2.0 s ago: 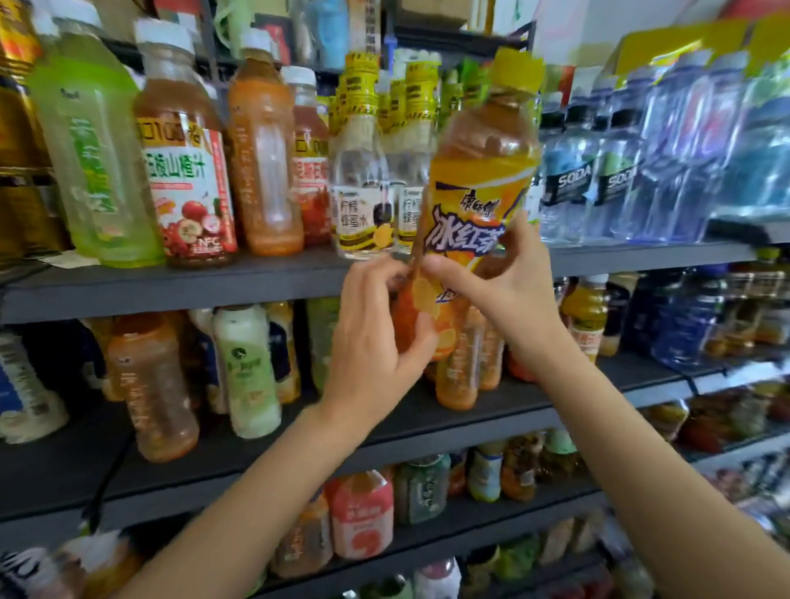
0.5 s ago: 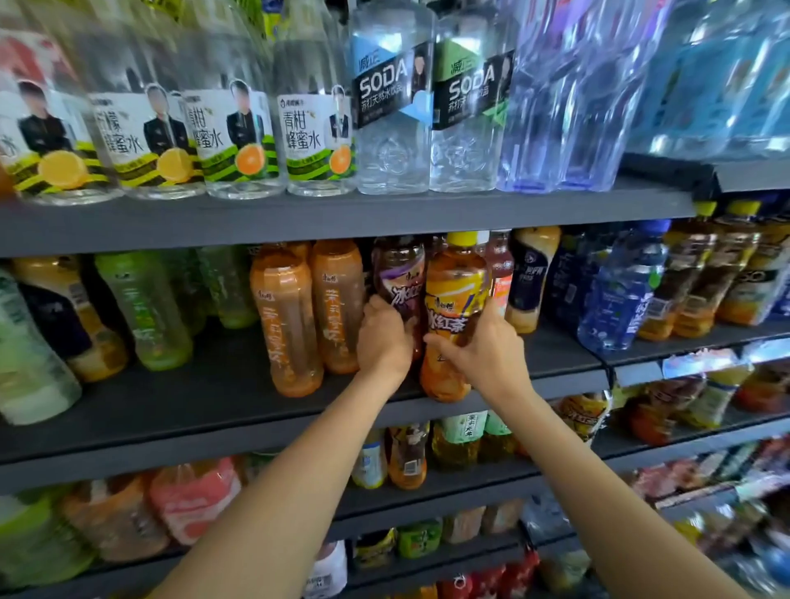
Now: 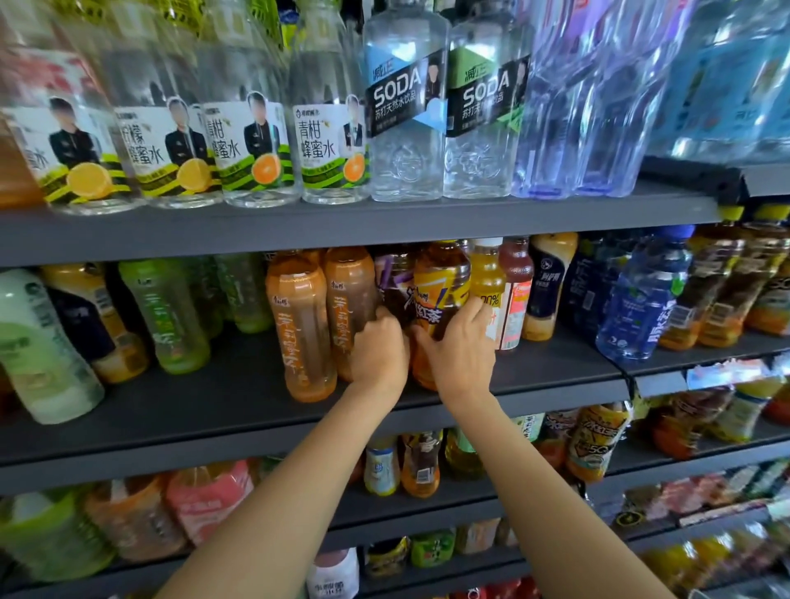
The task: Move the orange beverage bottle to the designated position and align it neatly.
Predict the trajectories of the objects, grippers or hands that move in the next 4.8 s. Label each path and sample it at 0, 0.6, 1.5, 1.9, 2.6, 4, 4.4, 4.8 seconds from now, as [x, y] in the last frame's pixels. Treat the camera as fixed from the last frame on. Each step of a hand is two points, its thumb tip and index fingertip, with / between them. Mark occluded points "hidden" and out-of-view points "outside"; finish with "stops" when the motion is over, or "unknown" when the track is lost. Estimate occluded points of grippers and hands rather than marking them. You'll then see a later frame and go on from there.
iced tea bottle with yellow cap: [441, 303] [442, 286] hidden hidden hidden hidden hidden hidden
left hand: [395, 323]/[384, 315] [367, 325]/[370, 299] outside outside outside outside outside outside
right hand: [415, 321]/[460, 310] [393, 310]/[410, 296] outside outside outside outside outside outside/[65, 350]

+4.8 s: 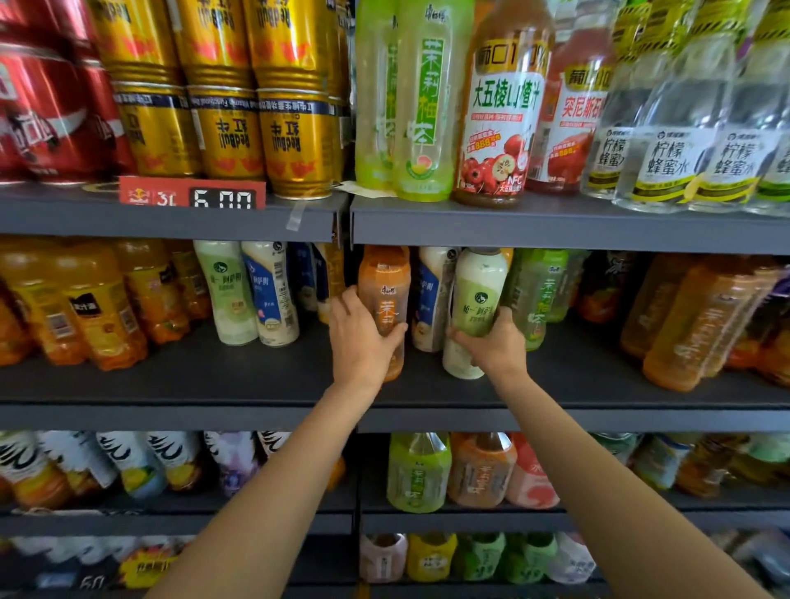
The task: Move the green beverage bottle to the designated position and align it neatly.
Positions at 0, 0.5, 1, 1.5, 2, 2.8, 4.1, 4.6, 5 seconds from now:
pale green milk tea bottle: [474, 311] [416, 339] [221, 313] [208, 293] [211, 304] stops
white milk tea bottle with blue label: [432, 299] [432, 299] [432, 299] [432, 299] [435, 291] [279, 323] [269, 301] stops
tan milk tea bottle with navy label: [488, 295] [488, 295] [488, 295] [488, 295] [488, 295] [488, 295] [485, 294] [454, 341] [345, 324]
left hand: [399, 320]/[356, 291] [451, 372]/[410, 319] [233, 338]/[196, 307] [238, 339]/[219, 313] [339, 362]/[331, 330] [248, 369]/[218, 333] [366, 351]/[343, 318] [412, 389]/[399, 343] [312, 377]/[288, 339]
right hand: [446, 329]/[485, 320] [413, 393]/[431, 347] [223, 347]/[248, 324] [395, 306]/[404, 291] [412, 298]/[452, 291] [263, 359]/[295, 320] [458, 304]/[495, 299] [412, 392]/[441, 352] [309, 369]/[342, 338]

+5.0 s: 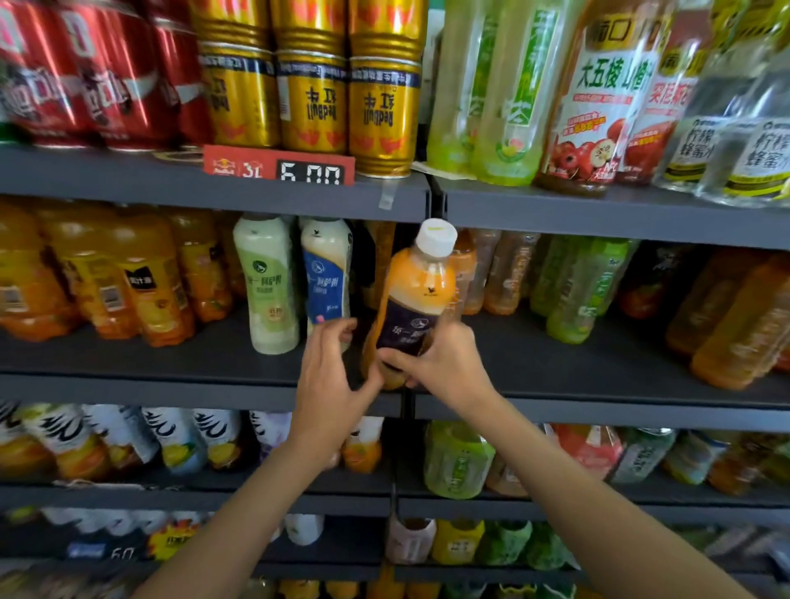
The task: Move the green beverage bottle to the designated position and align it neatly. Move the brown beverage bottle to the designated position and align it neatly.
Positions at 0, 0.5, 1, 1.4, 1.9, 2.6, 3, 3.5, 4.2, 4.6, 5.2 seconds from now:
tan milk tea bottle with navy label: [411, 309] [376, 289] [382, 297] stops
green tea bottle with white cap: [525, 84] [525, 84] [525, 84] [525, 84] outside [621, 321] [605, 309] [603, 316] [603, 316] [603, 316] [607, 310]
green tea bottle with white cap: [463, 80] [463, 80] [463, 80] [463, 80] [463, 80] [463, 80] [463, 80] [463, 80] [506, 11] outside [692, 320]
left hand: [376, 361]/[353, 321] [336, 323]/[302, 309] [359, 296]/[360, 261] [463, 131]/[449, 67] [542, 136]/[470, 47] [624, 369]/[584, 326] [624, 349]/[582, 316] [541, 115]/[526, 72] [443, 116]/[429, 67] [632, 305]/[640, 270] [622, 341]/[579, 304]
right hand: [377, 352]/[406, 323] [353, 311]/[387, 297] [402, 269]/[400, 272] outside outside [623, 325]/[669, 285] [641, 328]/[645, 320] [634, 49]/[627, 45] [453, 53]/[513, 51] outside [652, 340]/[707, 334]

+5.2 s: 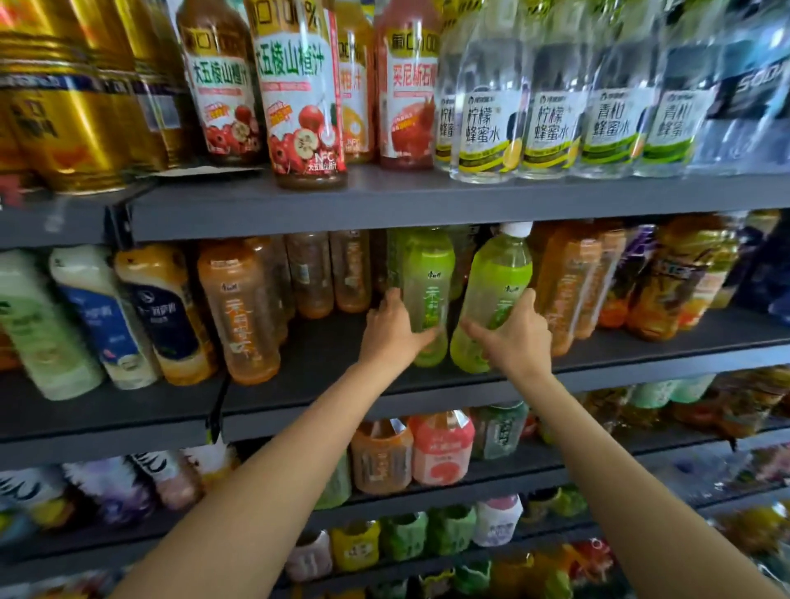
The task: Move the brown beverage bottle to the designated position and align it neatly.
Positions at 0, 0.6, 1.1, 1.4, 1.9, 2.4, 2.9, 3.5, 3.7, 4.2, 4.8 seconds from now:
green tea bottle with white cap: [492, 296] [461, 291] stops
brown hawthorn juice bottle: [296, 77] [296, 77] [296, 77] [297, 53] [271, 150] [388, 44] [395, 70] [272, 12] [194, 42] [208, 66] [205, 68]
orange tea bottle with white cap: [210, 3] [210, 3] [210, 3] [210, 3] [210, 3] [210, 3] [264, 30] [247, 18] [241, 13] [241, 13] [248, 11]
left hand: [437, 326]/[401, 294] [412, 325]/[413, 297] [247, 188]/[224, 145] [168, 181]/[141, 132] [309, 286]/[250, 179] [323, 128]/[301, 87] [311, 100]/[266, 67] [188, 19]/[169, 1] [148, 62]/[131, 26] [198, 131]/[185, 93] [180, 101]/[140, 27]
right hand: [462, 321]/[509, 308] [466, 305]/[475, 299] [317, 140]/[359, 120] [242, 65]/[321, 86] [189, 230]/[257, 147] [338, 70]/[368, 49] [346, 83]/[418, 75] [218, 29]/[260, 22] [130, 47]/[198, 59] outside [194, 95]/[223, 107]

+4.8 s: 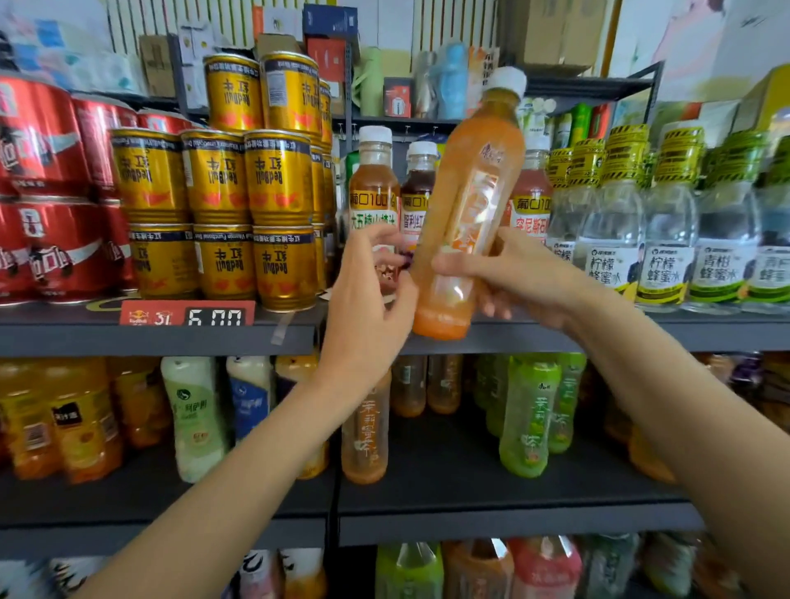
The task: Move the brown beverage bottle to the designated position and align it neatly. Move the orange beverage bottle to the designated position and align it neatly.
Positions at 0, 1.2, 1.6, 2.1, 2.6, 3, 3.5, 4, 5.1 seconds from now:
orange tea bottle with white cap: [467, 210] [433, 405] stops
orange juice bottle with white cap: outside outside outside outside outside outside [725, 288] [456, 222] [500, 199]
left hand: [408, 264]/[400, 222] [478, 459]/[487, 432] [705, 460]/[710, 428] outside outside outside [759, 340]/[670, 273] [490, 230]/[461, 217] [669, 260]/[659, 229]
right hand: [427, 263]/[434, 266] [522, 456]/[513, 454] outside outside outside outside [718, 272]/[750, 205] [464, 195]/[475, 163] [739, 233]/[714, 233]

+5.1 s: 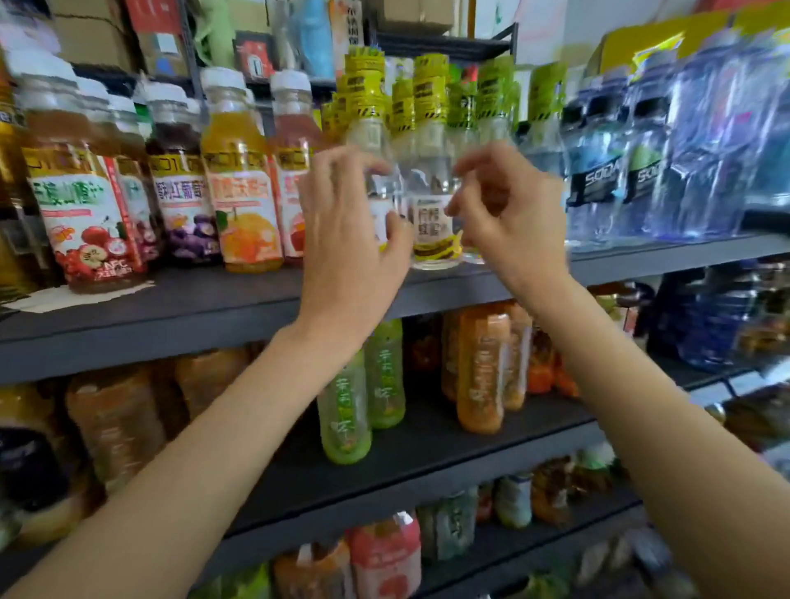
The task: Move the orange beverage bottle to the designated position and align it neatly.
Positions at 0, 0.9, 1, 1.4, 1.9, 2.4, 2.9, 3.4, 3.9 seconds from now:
red pomegranate juice bottle: hidden [627, 321] [636, 321] [756, 344] [346, 130] [156, 182] [248, 176] [305, 169] hidden
left hand: [391, 211]/[384, 175] [649, 359]/[647, 341] [644, 363]/[637, 340] [767, 396]/[722, 331] [417, 199]/[340, 141] [186, 224]/[155, 180] [300, 262]/[258, 209] [327, 198]/[259, 143] [667, 347]/[678, 320]
right hand: [469, 173]/[457, 176] [607, 314]/[629, 286] [615, 317]/[636, 288] [759, 364]/[706, 303] [354, 120]/[369, 83] [149, 201]/[194, 166] [287, 205]/[283, 188] [426, 143]/[410, 140] [673, 315]/[665, 313]

